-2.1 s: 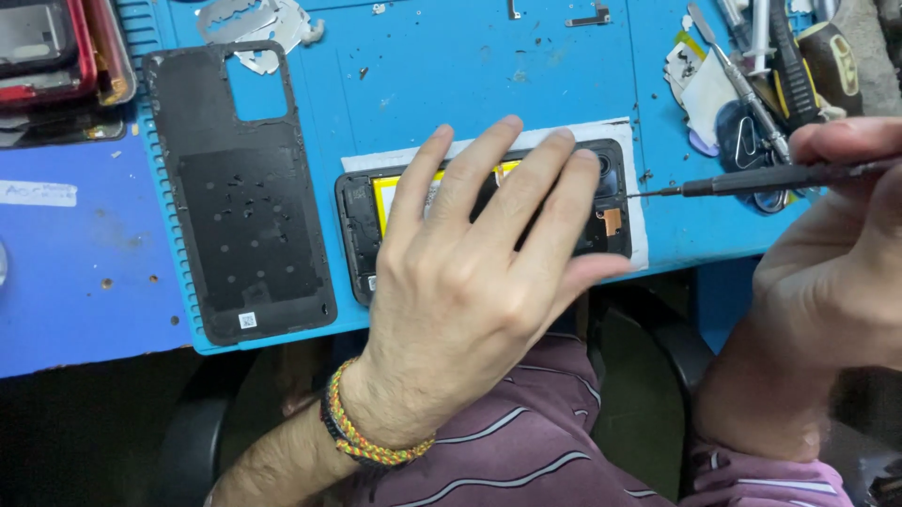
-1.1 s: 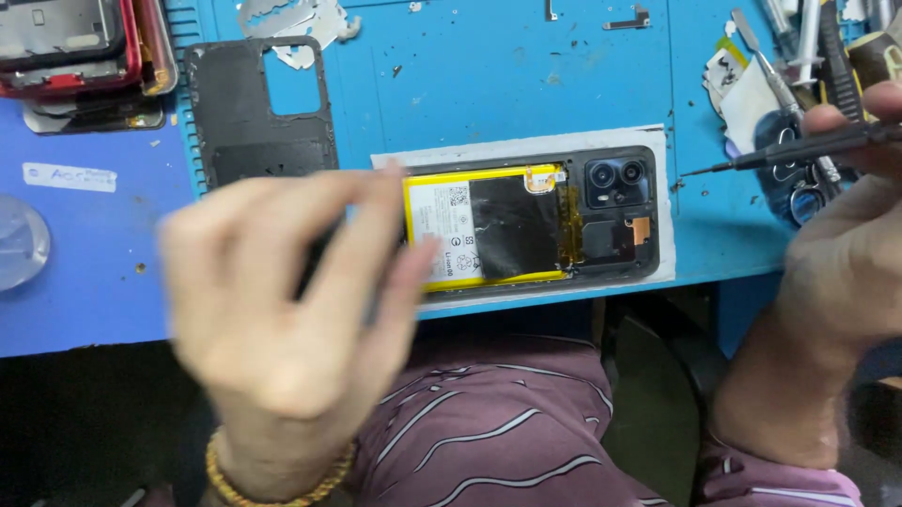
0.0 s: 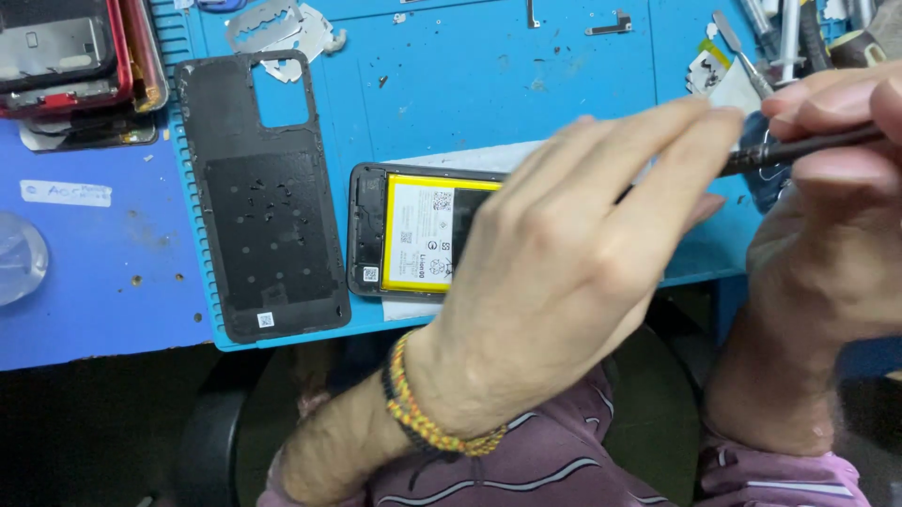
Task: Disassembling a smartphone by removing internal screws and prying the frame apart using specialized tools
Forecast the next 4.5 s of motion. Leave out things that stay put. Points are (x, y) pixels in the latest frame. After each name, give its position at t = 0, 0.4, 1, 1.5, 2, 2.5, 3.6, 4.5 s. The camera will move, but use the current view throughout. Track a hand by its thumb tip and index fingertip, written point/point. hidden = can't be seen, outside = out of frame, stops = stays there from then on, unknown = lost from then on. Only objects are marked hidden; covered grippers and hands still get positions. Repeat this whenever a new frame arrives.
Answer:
black smartphone with exposed battery: (493, 237) (488, 221) (486, 216) (487, 234) (488, 234) (485, 235) (481, 239) (492, 234)
slim gray precision screwdriver: (796, 149) (765, 172) (749, 181) (726, 161) (740, 146) (777, 140) (735, 203) (735, 203)
thick brown-handled screwdriver: (857, 51) (857, 51) (857, 51) (857, 51) (857, 51) (857, 51) outside (773, 165)
left hand: (717, 194)/(725, 124) (777, 208)/(738, 145) (680, 265)/(649, 104) (624, 318)/(556, 196) stops
right hand: (859, 166)/(882, 92) (840, 168)/(863, 131) (840, 189)/(834, 121) (847, 138)/(824, 99) (845, 149)/(828, 57) (801, 143)/(764, 156) outside/(897, 103) (730, 167)/(769, 145)

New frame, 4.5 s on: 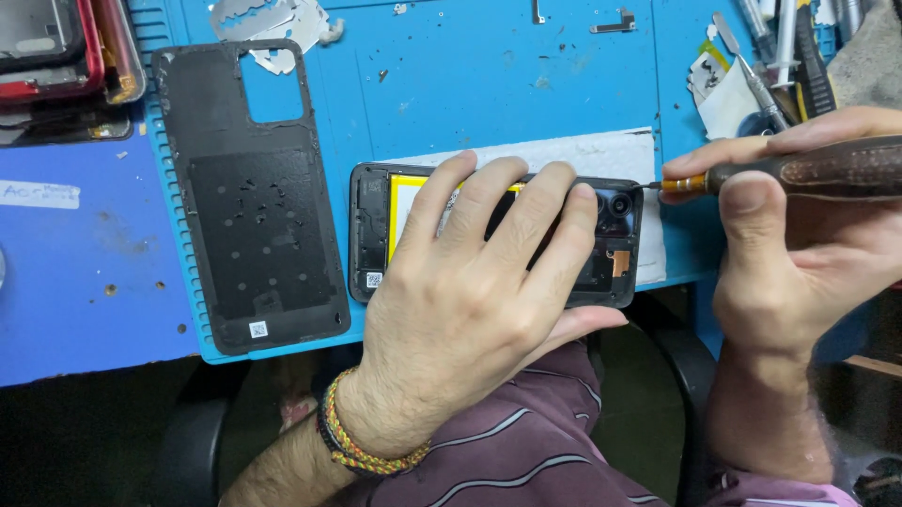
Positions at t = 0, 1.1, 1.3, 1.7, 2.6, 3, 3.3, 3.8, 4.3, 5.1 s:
black smartphone with exposed battery: (496, 235) (497, 240) (497, 240) (492, 243) (501, 247) stops
slim gray precision screwdriver: (747, 206) (747, 206) (747, 206) (755, 204) (793, 196) (814, 227) (827, 128) (856, 215) (756, 211) (744, 181)
thick brown-handled screwdriver: (817, 172) (858, 75) (881, 81) (881, 81) (881, 81) (881, 81) (881, 81) (881, 81) (881, 81) hidden
left hand: (630, 319)/(574, 197) (302, 180)/(283, 185) (419, 220)/(401, 209) (627, 338)/(580, 193) (640, 351)/(588, 202) (696, 229)/(738, 160) (684, 229)/(721, 172) (730, 235)/(730, 152) (648, 305)/(620, 177) (619, 343)/(562, 187)
right hand: (745, 171)/(779, 148) (864, 117)/(836, 112) (761, 185)/(797, 141) unknown

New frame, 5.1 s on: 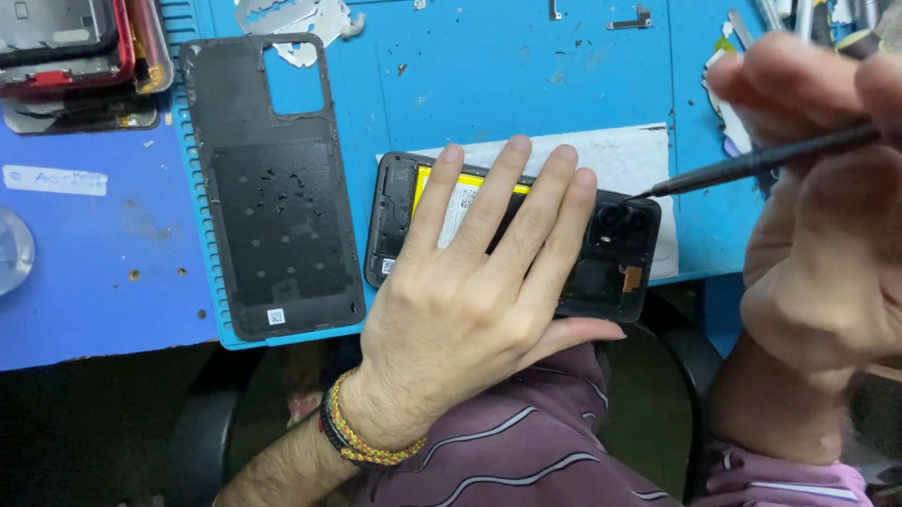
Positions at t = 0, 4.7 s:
black smartphone with exposed battery: (513, 238) (533, 232)
left hand: (633, 331)/(580, 174) (481, 323)/(420, 157)

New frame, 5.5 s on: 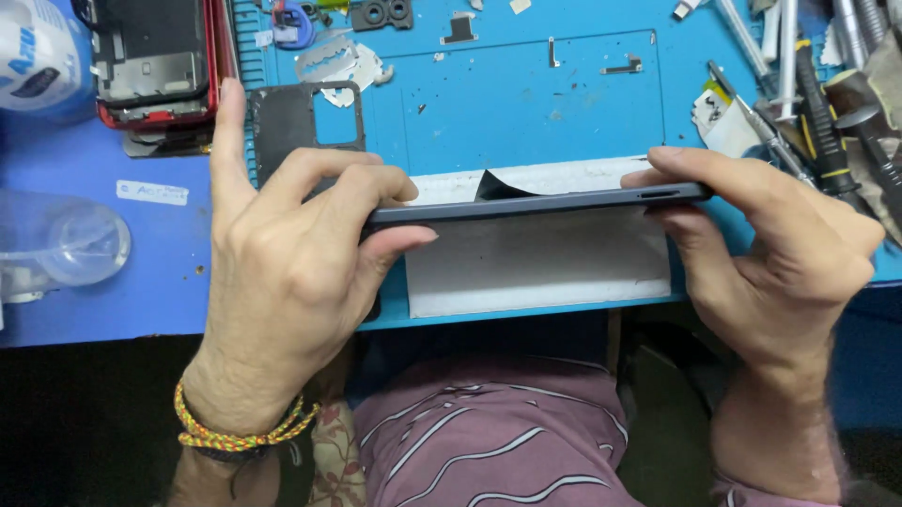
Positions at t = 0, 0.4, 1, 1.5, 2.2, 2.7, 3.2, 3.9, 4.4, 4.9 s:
black smartphone with exposed battery: (536, 206) (535, 203) (534, 190) (488, 288) (432, 279) (445, 277) (452, 283) (537, 266) (549, 263) (530, 247)
silver metal pry knife: (768, 134) (768, 134) (768, 134) (768, 134) (768, 134) (765, 143) (888, 272) (802, 236) (826, 241) (804, 263)
left hand: (437, 228)/(399, 186) (435, 223)/(396, 191) (420, 204)/(388, 165) (318, 312)/(279, 251) (255, 326)/(304, 206) (256, 339)/(360, 269) (382, 323)/(363, 234) (487, 218)/(499, 215) (565, 299)/(500, 216) (551, 287)/(505, 209)
right hand: (670, 200)/(665, 155) (666, 197)/(667, 148) (643, 188)/(674, 142) (650, 268)/(713, 238) (704, 255)/(720, 217) (795, 179)/(806, 169) (874, 297)/(869, 275) (842, 237)/(810, 202) outside/(838, 218) (874, 258)/(804, 240)

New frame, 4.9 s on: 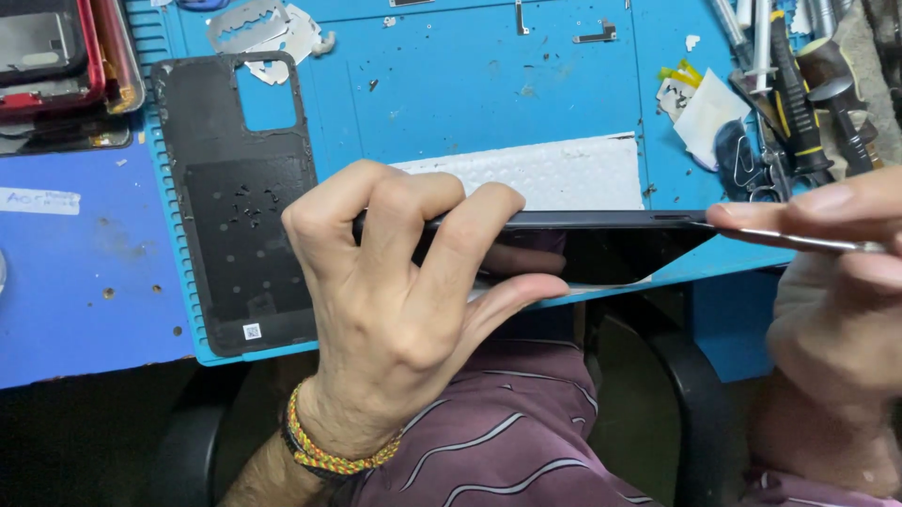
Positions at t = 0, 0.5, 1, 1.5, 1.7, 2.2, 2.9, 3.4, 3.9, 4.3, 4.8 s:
black smartphone with exposed battery: (536, 246) (528, 241) (524, 244) (514, 249) (513, 253) (510, 255) (505, 279) (525, 268) (534, 256) (521, 255) (516, 261)
silver metal pry knife: (803, 241) (783, 243) (770, 260) (737, 273) (728, 281) (676, 301) (600, 330) (708, 325) (757, 276) (768, 283) (728, 306)
left hand: (566, 293)/(501, 201) (561, 291)/(498, 191) (559, 296)/(496, 195) (561, 296)/(492, 199) (557, 301)/(489, 202) (586, 293)/(491, 208) (579, 325)/(498, 224) (556, 300)/(478, 218) (581, 286)/(487, 210) (564, 295)/(481, 214) (558, 303)/(483, 215)
right hand: (883, 235)/(797, 216) (783, 232)/(758, 228) (805, 273)/(782, 264) (783, 303)/(712, 230) (772, 325)/(705, 231) (696, 338)/(648, 247) (610, 337)/(584, 285) (729, 368)/(678, 268) (801, 333)/(793, 280) (827, 320)/(740, 255) (776, 361)/(723, 267)

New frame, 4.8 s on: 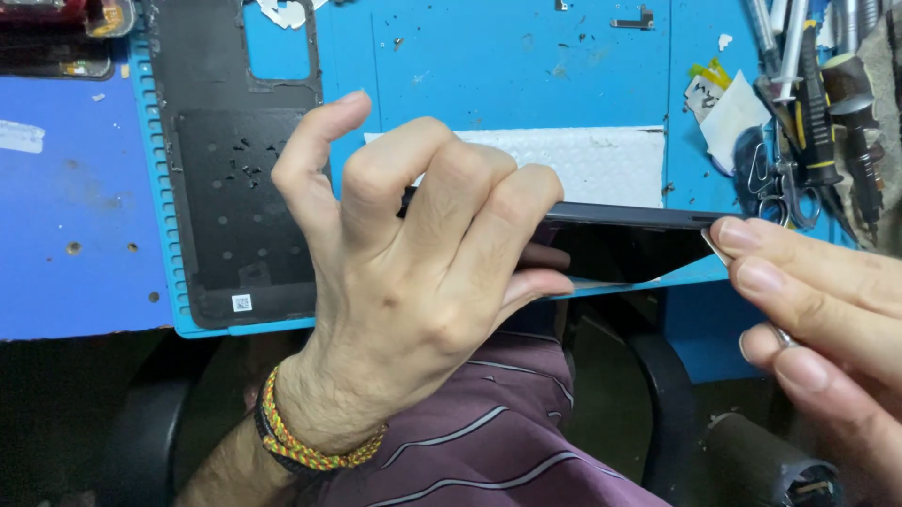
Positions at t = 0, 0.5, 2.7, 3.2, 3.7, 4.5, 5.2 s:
black smartphone with exposed battery: (564, 239) (549, 239) (606, 277) (646, 279) (616, 258) (509, 173) (461, 182)
silver metal pry knife: (757, 304) (717, 293) hidden hidden (811, 416) (804, 250) (768, 270)
left hand: (611, 286)/(527, 188) (601, 286)/(523, 185) (441, 302)/(398, 331) (429, 307)/(427, 355) (473, 313)/(505, 334) (543, 169)/(422, 19) (525, 188)/(450, 111)
right hand: (796, 362)/(751, 265) (734, 343)/(707, 251) unknown

